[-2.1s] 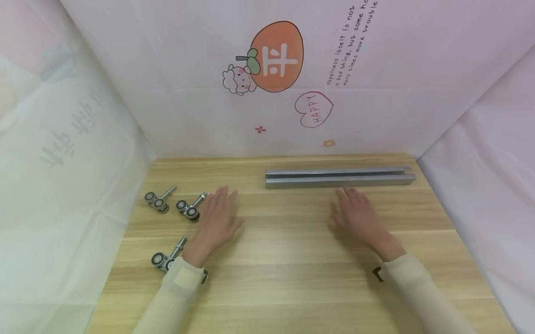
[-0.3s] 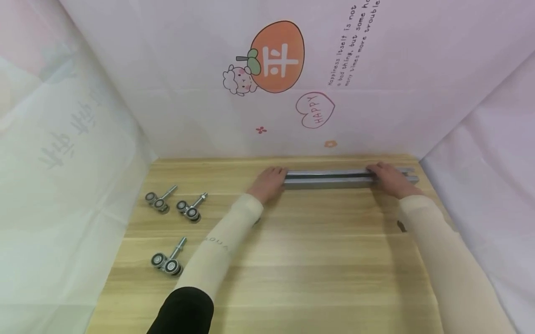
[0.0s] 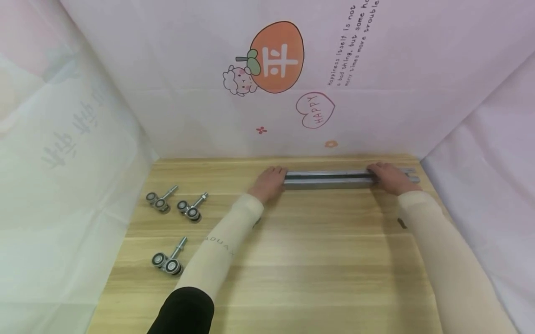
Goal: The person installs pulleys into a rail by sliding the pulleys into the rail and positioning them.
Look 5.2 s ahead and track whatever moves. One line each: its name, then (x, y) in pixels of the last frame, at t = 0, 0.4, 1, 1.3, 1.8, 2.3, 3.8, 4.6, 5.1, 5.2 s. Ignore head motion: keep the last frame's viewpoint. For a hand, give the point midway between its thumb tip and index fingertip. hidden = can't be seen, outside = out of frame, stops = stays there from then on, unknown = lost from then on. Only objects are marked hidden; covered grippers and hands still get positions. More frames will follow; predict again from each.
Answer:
silver metal channel rail: (343, 178) (342, 181) (336, 192) (335, 198) (332, 208) (331, 213) stops
left hand: (291, 179) (289, 181) (282, 192) (279, 198) (275, 209) (273, 213) (198, 227) (192, 245) stops
right hand: (375, 178) (376, 178) (374, 189) (374, 196) (370, 209) (369, 213) stops

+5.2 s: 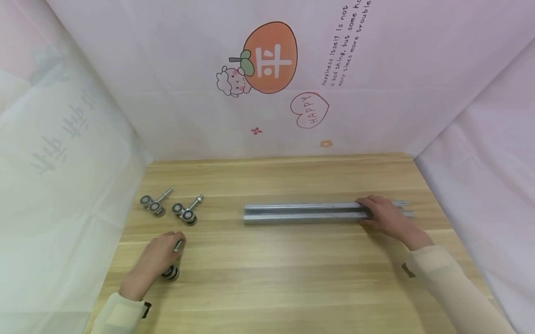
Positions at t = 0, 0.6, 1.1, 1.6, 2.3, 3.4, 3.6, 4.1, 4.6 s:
four-wheel metal pulley with bolt: (171, 264) (170, 264) (174, 257) stops
left hand: (188, 249) (186, 247) (185, 239) (180, 241) (180, 254) (178, 260) stops

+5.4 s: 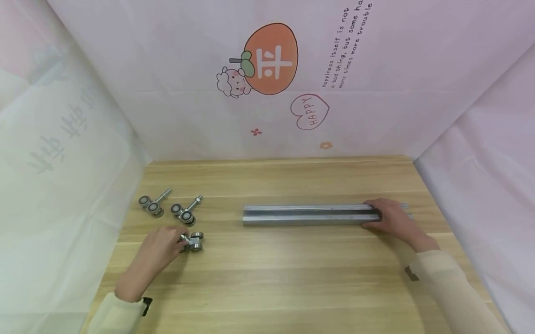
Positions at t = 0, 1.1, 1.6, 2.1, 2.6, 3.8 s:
four-wheel metal pulley with bolt: (191, 241) (230, 216) (238, 215) (242, 215) (242, 214) (246, 214)
left hand: (192, 240) (231, 215) (241, 214) (244, 214) (245, 213) (250, 215)

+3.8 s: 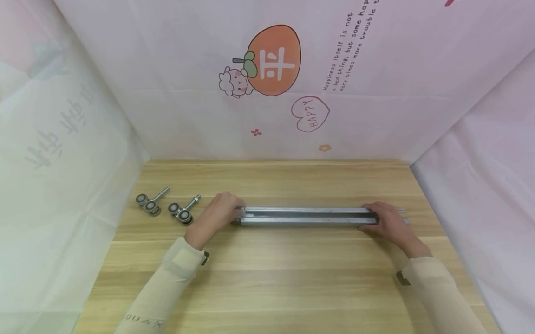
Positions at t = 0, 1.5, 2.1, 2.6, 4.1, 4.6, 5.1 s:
four-wheel metal pulley with bolt: (245, 214) (267, 215) (277, 215) (282, 215) (303, 214) (313, 214) (313, 214)
left hand: (248, 216) (267, 214) (279, 215) (284, 216) (307, 215) (316, 215) (317, 213)

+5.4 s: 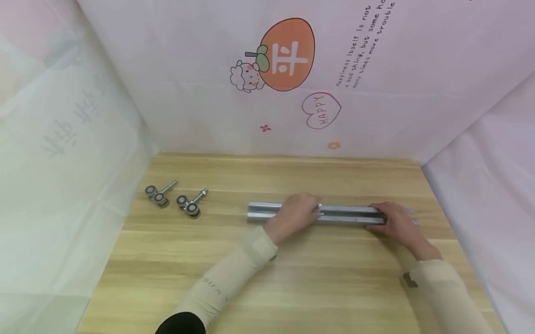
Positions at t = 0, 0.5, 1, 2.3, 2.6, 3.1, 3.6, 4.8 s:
four-wheel metal pulley with bolt: (319, 210) (316, 210) (316, 210) (314, 210) (314, 210) (318, 209) (323, 210) (349, 212)
left hand: (323, 212) (291, 210) (279, 210) stops
right hand: (374, 218) (359, 207) (331, 205) (318, 211) (318, 212) (323, 211) (327, 211) (352, 213)

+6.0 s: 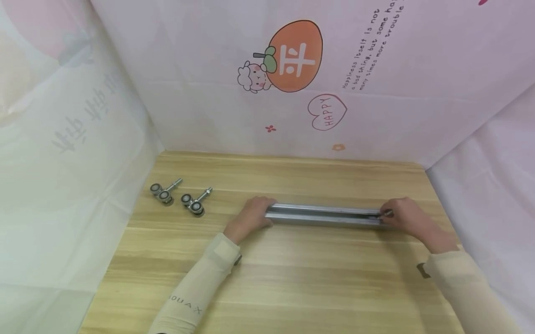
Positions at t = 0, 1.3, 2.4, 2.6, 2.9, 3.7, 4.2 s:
four-wheel metal pulley with bolt: (383, 215) (404, 217) (411, 217) stops
right hand: (387, 217) (407, 218) (414, 218) (415, 218) (416, 219) (415, 213) (412, 218)

